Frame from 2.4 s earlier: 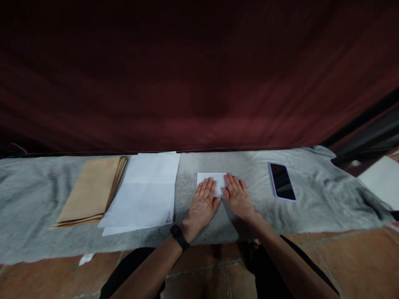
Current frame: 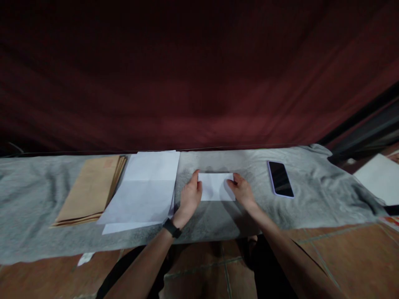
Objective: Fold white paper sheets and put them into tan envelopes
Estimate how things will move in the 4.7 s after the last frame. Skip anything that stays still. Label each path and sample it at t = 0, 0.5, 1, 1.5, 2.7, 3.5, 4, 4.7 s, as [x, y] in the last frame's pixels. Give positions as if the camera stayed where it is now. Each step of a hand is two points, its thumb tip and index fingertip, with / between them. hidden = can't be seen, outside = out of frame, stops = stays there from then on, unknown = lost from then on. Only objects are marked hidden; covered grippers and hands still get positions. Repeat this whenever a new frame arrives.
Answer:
creased white paper sheet: [146, 186] [146, 186] [146, 186] [148, 157] [151, 178] [147, 180] stops
left hand: [198, 183]/[198, 171] [197, 187]/[203, 176] [217, 200]/[216, 185] [179, 164]/[175, 155] [147, 175]/[132, 171] [217, 202]/[212, 186] [205, 195]/[200, 180] [215, 199]/[217, 182]
right hand: [229, 181]/[228, 180] [229, 181]/[229, 173] [228, 181]/[229, 170] [213, 194]/[211, 182] [213, 194]/[210, 181] [215, 195]/[211, 182] [224, 191]/[224, 177] [218, 198]/[216, 183]

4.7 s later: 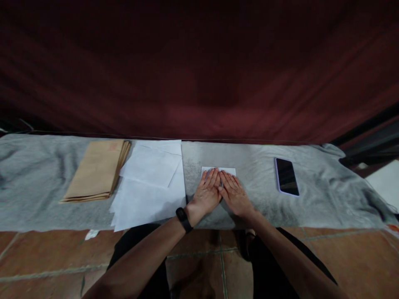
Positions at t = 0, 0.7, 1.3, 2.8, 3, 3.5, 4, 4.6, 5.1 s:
left hand: [218, 190]/[221, 174] [219, 189]/[218, 173] [210, 184]/[207, 170] [216, 204]/[214, 185] [217, 203]/[209, 184] [213, 199]/[204, 180] [216, 193]/[217, 176] [217, 189]/[216, 174] [215, 184]/[214, 171]
right hand: [221, 189]/[220, 175] [227, 187]/[230, 172] [234, 185]/[236, 172] [221, 201]/[222, 184] [223, 200]/[226, 183] [226, 197]/[231, 180] [220, 190]/[218, 177] [218, 185]/[217, 173] [219, 182]/[219, 170]

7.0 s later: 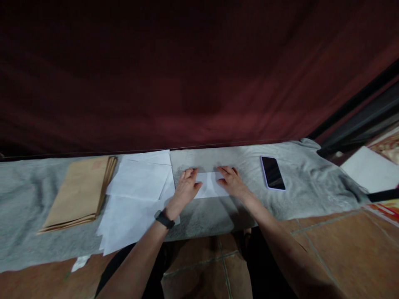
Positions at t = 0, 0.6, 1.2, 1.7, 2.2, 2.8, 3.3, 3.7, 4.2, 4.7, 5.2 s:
small folded white paper: [210, 184] [211, 170] [210, 184] stops
left hand: [199, 183]/[199, 170] [191, 181]/[199, 179] [193, 192]/[202, 188] [205, 193]/[205, 178] [206, 191]/[200, 177] [205, 192]/[198, 178] [205, 195]/[207, 181] [206, 200]/[210, 188] [207, 203]/[210, 190] [206, 204]/[210, 189] [203, 190]/[205, 178]
right hand: [220, 180]/[216, 169] [228, 171]/[221, 172] [223, 189]/[216, 186] [211, 193]/[209, 180] [217, 189]/[219, 176] [228, 186]/[229, 174] [210, 198]/[208, 186] [213, 197]/[210, 188] [215, 192]/[215, 180] [222, 187]/[225, 175] [209, 189]/[207, 179]

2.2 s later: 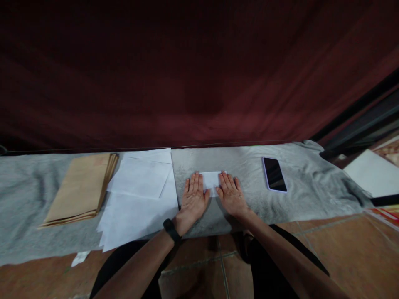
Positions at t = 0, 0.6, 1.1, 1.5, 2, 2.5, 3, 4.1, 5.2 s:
left hand: [207, 191]/[201, 177] [205, 191]/[199, 177] [205, 195]/[208, 181] [207, 200]/[211, 188] [207, 203]/[211, 189] [207, 203]/[211, 189] [204, 190]/[206, 177] [201, 189]/[196, 175] [207, 202]/[205, 186]
right hand: [218, 189]/[220, 176] [229, 186]/[230, 174] [211, 198]/[209, 185] [214, 197]/[210, 187] [216, 192]/[216, 179] [223, 187]/[226, 175] [210, 188]/[209, 178] [219, 186]/[221, 174] [211, 202]/[212, 187]

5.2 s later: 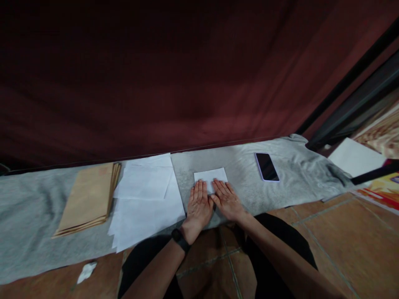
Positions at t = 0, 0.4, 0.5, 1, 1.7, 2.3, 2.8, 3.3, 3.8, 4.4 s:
left hand: [208, 198]/[205, 183] [211, 198]/[200, 184] [211, 198]/[200, 184] [209, 197]/[200, 184] [211, 187]/[206, 175] [207, 186]/[203, 175] stops
right hand: [212, 197]/[212, 184] [219, 196]/[223, 182] [220, 195]/[224, 181] [214, 188]/[214, 177] [211, 189]/[206, 177] [212, 184]/[211, 174] [215, 184]/[215, 173] [222, 183]/[223, 173] [229, 181]/[230, 171] [212, 194]/[209, 183]

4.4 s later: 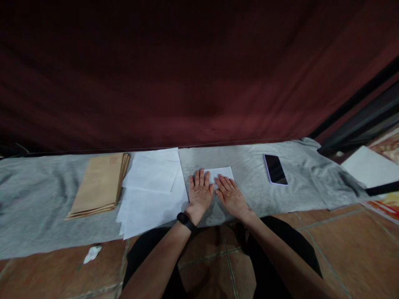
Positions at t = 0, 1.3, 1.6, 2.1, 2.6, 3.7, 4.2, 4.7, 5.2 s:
left hand: [212, 185]/[208, 173] [204, 185]/[202, 175] [203, 186]/[201, 175] [202, 186]/[200, 175] [208, 191]/[212, 178] [208, 191]/[208, 179] [208, 187]/[206, 175] [212, 186]/[213, 174] [213, 187]/[213, 175]
right hand: [217, 192]/[216, 180] [230, 185]/[229, 175] [221, 185]/[219, 175] [212, 189]/[210, 178] [215, 187]/[212, 177] [225, 180]/[225, 171] [225, 180]/[226, 170] [217, 182]/[216, 173] [217, 182]/[216, 173]

